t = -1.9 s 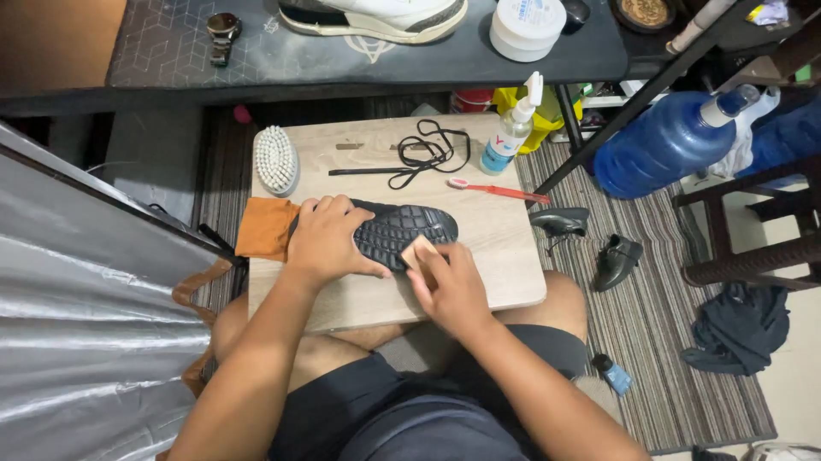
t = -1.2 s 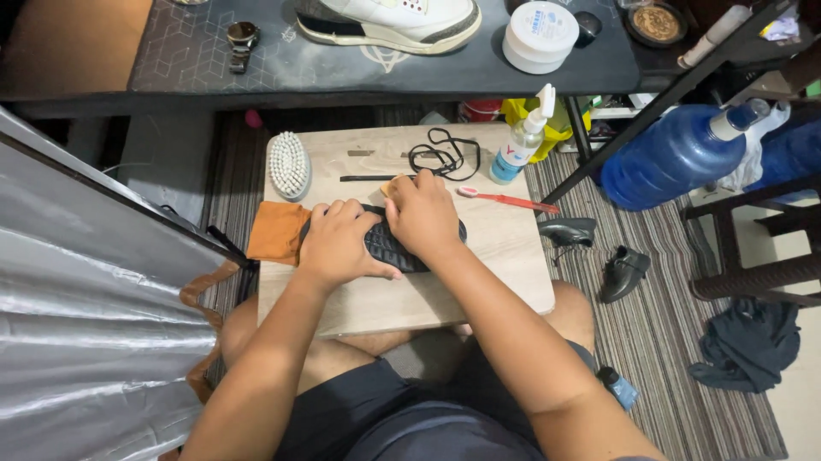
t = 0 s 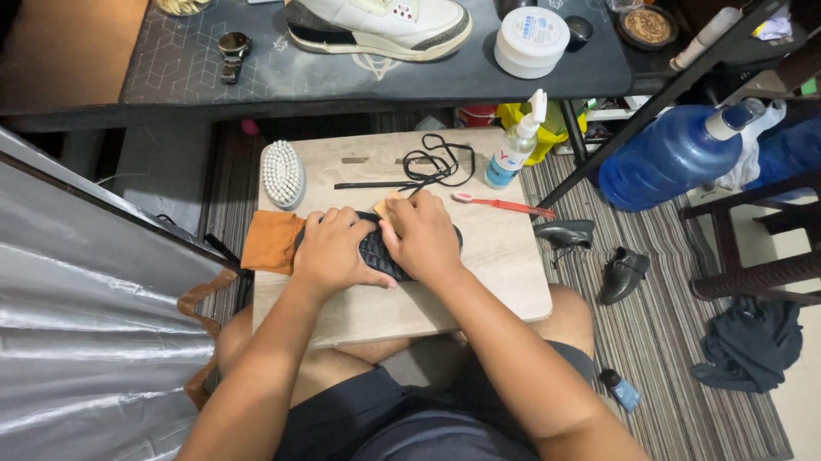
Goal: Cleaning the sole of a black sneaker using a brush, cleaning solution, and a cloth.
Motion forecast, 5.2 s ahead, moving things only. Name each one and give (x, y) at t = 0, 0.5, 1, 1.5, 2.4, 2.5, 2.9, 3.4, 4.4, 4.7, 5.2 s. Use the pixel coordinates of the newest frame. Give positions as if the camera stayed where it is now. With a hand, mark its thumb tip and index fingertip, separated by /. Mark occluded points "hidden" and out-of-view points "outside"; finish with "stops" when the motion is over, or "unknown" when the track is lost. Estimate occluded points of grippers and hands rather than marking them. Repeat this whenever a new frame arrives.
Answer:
wooden scrub brush with yellow and white bristles: (390, 210) (437, 279) (385, 210) (431, 281) (416, 263) (424, 282) (404, 238) (405, 240) (389, 219) (425, 285) (482, 320)
right hand: (382, 224)/(391, 204) (426, 296)/(431, 274) (373, 223)/(387, 209) (422, 299)/(430, 273) (402, 278)/(410, 253) (413, 298)/(418, 276) (392, 251)/(401, 232) (392, 257)/(398, 234) (379, 234)/(388, 214) (415, 302)/(420, 275) (493, 303)/(479, 289)

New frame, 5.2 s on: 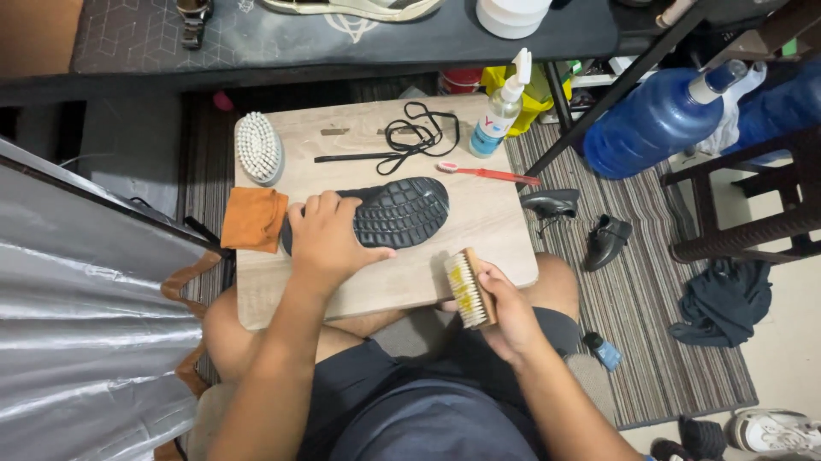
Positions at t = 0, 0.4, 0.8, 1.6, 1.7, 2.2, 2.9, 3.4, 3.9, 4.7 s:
black sneaker: (367, 218) (371, 230) (363, 230) (370, 233) (369, 234) (371, 236) (367, 251) (368, 249) (372, 245) (372, 242)
wooden scrub brush with yellow and white bristles: (470, 289) (484, 276) (489, 223) (486, 214) (486, 215) (487, 218) (451, 255) (420, 197) (491, 264) (477, 205)
left hand: (394, 257)/(358, 204) (376, 278)/(350, 206) (340, 291)/(289, 229) (335, 286)/(297, 231) (336, 286)/(296, 228) (345, 293)/(290, 223) (360, 291)/(354, 231) (365, 287)/(354, 231) (367, 287)/(352, 223) (268, 230)/(246, 211)
right hand: (480, 272)/(466, 259) (502, 254)/(474, 257) (506, 195)/(475, 198) (508, 185)/(467, 187) (510, 187)/(467, 186) (514, 190)/(468, 187) (439, 266)/(449, 232) (409, 205)/(418, 177) (499, 252)/(500, 235) (486, 216)/(495, 204)

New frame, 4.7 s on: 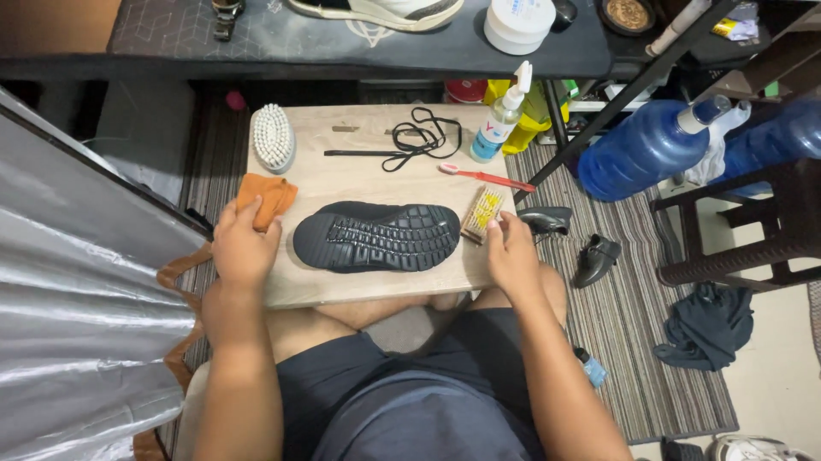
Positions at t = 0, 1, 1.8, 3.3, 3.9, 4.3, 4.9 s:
wooden scrub brush with yellow and white bristles: (482, 214) (495, 227) stops
orange cloth: (264, 202) (476, 274) (402, 223) (351, 229) (377, 229) (393, 243) (450, 227)
left hand: (280, 222)/(260, 203) (457, 339)/(461, 322) (358, 299)/(340, 197) (343, 275)/(314, 193) (360, 286)/(320, 195) stops
right hand: (491, 224)/(500, 214) (498, 274)/(481, 256) (418, 232)/(398, 196) (354, 249)/(333, 213) (377, 238)/(368, 220) (395, 267)/(381, 242) (448, 254)/(448, 211)

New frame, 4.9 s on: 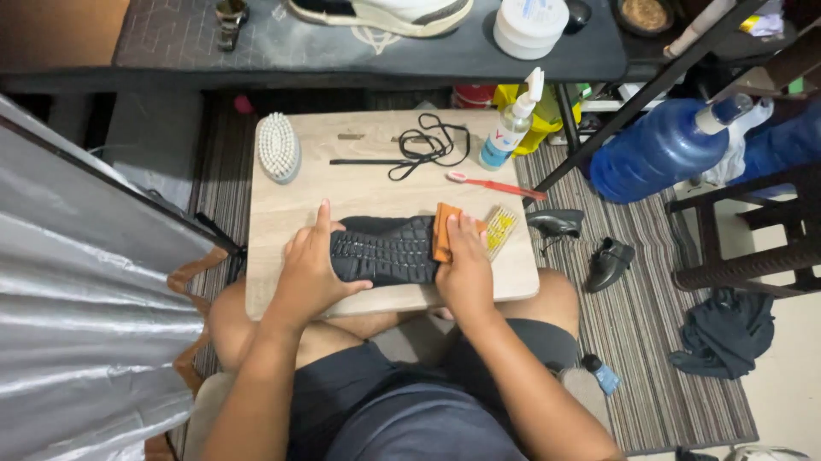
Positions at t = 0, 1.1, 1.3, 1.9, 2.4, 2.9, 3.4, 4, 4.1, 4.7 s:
black sneaker: (380, 251) (354, 255) (353, 254) (358, 251) (363, 253) (361, 248) (358, 252) (361, 253) (361, 253) (368, 249)
orange cloth: (452, 232) (398, 218) (393, 222) (407, 276) (416, 226) (378, 268) (400, 297) (404, 316) (395, 310) (437, 208)
left hand: (367, 290)/(325, 204) (342, 300)/(301, 225) (344, 296)/(298, 225) (347, 296)/(299, 222) (356, 296)/(307, 219) (348, 295)/(312, 218) (361, 303)/(311, 219) (399, 315)/(393, 307) (389, 310)/(382, 299) (356, 306)/(328, 229)
right hand: (451, 259)/(449, 216) (383, 224)/(381, 194) (377, 227)/(380, 199) (409, 284)/(388, 260) (404, 242)/(418, 208) (356, 295)/(356, 255) (418, 290)/(406, 278) (442, 306)/(442, 279) (432, 334)/(435, 291) (421, 223)/(441, 185)

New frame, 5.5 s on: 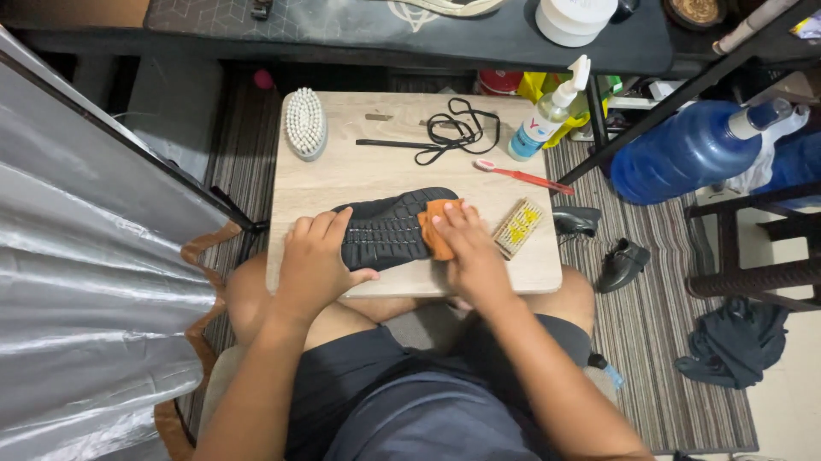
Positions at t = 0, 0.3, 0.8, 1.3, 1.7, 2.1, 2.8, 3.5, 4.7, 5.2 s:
orange cloth: (443, 227) (378, 257) (452, 196) (398, 253) (427, 205) (419, 190) (377, 237) (388, 249) (435, 215) (396, 276)
left hand: (372, 279)/(350, 210) (360, 264)/(349, 210) (371, 276)/(349, 212) (371, 277)/(350, 211) (373, 279)/(353, 212) (373, 273)/(349, 212) (356, 247)/(320, 200) (379, 273)/(324, 201) (377, 268)/(326, 197) (376, 259)/(340, 199)
right hand: (457, 253)/(434, 218) (393, 287)/(354, 260) (468, 221)/(453, 182) (405, 266)/(380, 254) (411, 222)/(415, 184) (402, 189)/(410, 176) (339, 269)/(337, 225) (407, 276)/(385, 243) (427, 256)/(406, 221) (417, 303)/(403, 255)

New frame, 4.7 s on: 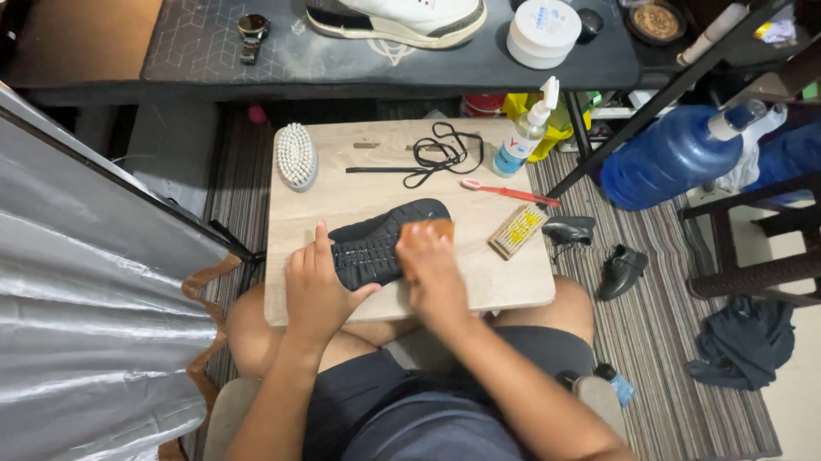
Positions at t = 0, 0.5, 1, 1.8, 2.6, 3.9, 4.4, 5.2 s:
black sneaker: (375, 245) (383, 249) (384, 254) (384, 254) (384, 254) (375, 253) (378, 255) (393, 260)
orange cloth: (426, 237) (390, 297) (418, 316) (441, 319) (428, 301) (422, 217) (428, 217) (462, 267)
left hand: (373, 291)/(322, 225) (371, 282)/(334, 226) (424, 335)/(425, 292) (448, 339)/(451, 291) (425, 330)/(429, 285) (372, 297)/(338, 243) (367, 289)/(334, 243) (415, 290)/(380, 245)
right hand: (421, 277)/(399, 244) (412, 323)/(396, 276) (444, 326)/(435, 307) (453, 307)/(429, 274) (419, 326)/(425, 276) (407, 232)/(413, 196) (413, 216)/(419, 199) (454, 278)/(455, 251)

